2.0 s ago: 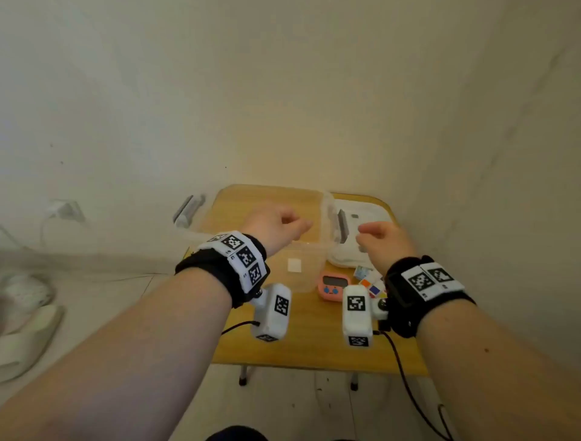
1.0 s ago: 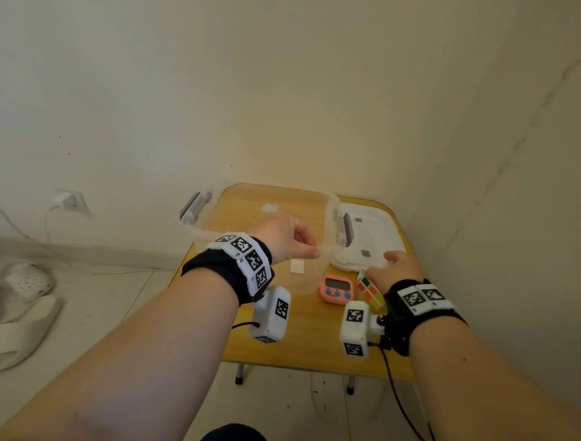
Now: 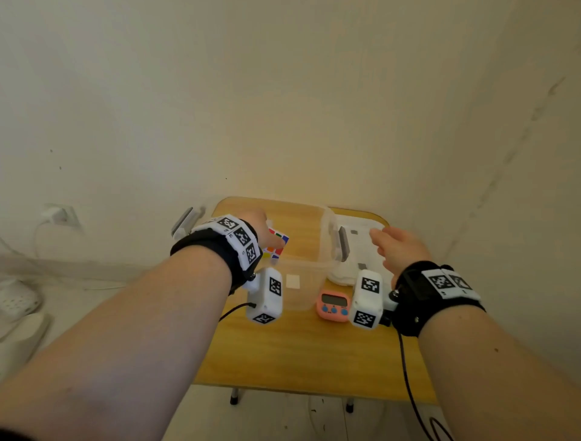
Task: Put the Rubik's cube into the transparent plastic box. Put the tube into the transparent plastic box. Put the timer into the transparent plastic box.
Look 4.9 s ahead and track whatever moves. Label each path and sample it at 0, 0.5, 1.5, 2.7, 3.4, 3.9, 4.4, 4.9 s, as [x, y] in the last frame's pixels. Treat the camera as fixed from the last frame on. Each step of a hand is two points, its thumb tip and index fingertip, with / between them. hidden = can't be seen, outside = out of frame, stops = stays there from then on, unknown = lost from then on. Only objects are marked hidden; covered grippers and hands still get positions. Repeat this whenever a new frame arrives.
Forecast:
Rubik's cube: [275, 243] hidden hidden hidden [261, 274] stops
small green and white tube: [364, 296] [364, 296] [377, 298] [341, 209] [270, 217] stops
orange digital timer: [333, 306] [333, 306] [333, 306] [333, 306] [333, 306] [333, 305] [339, 308] [381, 262]
left hand: [284, 242]/[260, 221] [329, 267]/[325, 263] [329, 266]/[327, 264] [335, 194]/[326, 187] [299, 231]/[293, 239] [311, 263]/[305, 262] stops
right hand: [367, 227]/[377, 228] [371, 273]/[388, 265] [381, 310]/[387, 304] [337, 220]/[337, 209] [350, 281]/[361, 269] [321, 309]/[343, 286] [339, 308]/[347, 290] [377, 257]/[384, 248]

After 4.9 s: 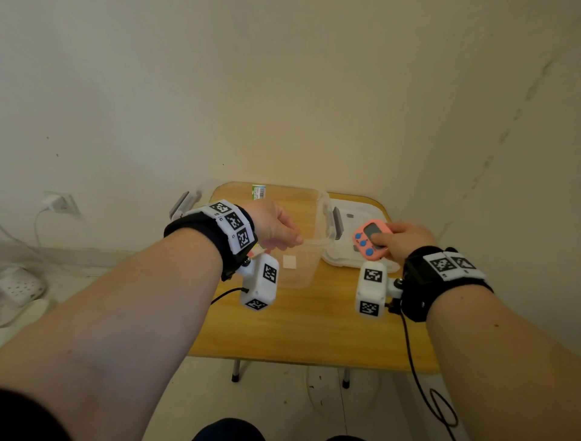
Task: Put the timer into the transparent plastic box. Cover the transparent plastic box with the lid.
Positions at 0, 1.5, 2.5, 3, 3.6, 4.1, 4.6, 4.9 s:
orange digital timer: [372, 239] [301, 269] stops
white box lid with gray handle: [357, 232] [357, 232] [363, 232] [408, 211] [376, 112] [292, 160] [271, 208] [273, 213]
left hand: [307, 239]/[299, 238] [309, 249]/[307, 245] [310, 248]/[310, 245] [326, 258]/[325, 255] [279, 160]/[268, 169] [198, 166]/[193, 156] [204, 213]/[193, 222] [207, 215]/[202, 226]
right hand: [370, 236]/[377, 228] [362, 277]/[361, 267] [367, 265]/[365, 263] [436, 214]/[434, 211] [447, 133]/[461, 130] [374, 176]/[380, 174] [342, 214]/[338, 210] [344, 221]/[341, 214]

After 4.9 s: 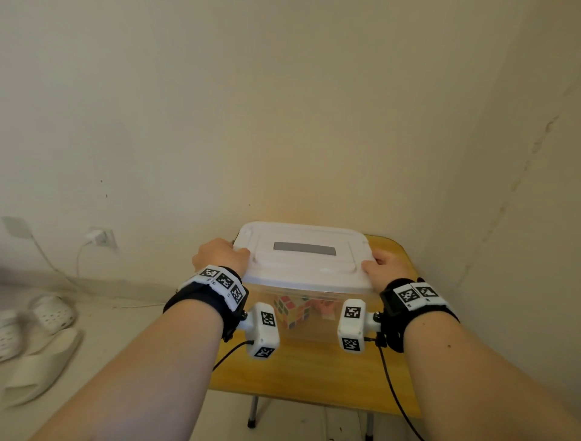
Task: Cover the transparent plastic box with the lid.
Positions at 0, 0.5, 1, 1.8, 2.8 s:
left hand: [241, 254]/[238, 264] [240, 255]/[226, 260] [237, 256]/[229, 245] [237, 254]/[223, 241] [244, 236]/[238, 232]
right hand: [366, 262]/[363, 255] [368, 265]/[370, 255] [367, 266]/[373, 257] [368, 263]/[371, 250] [377, 257]/[384, 246]

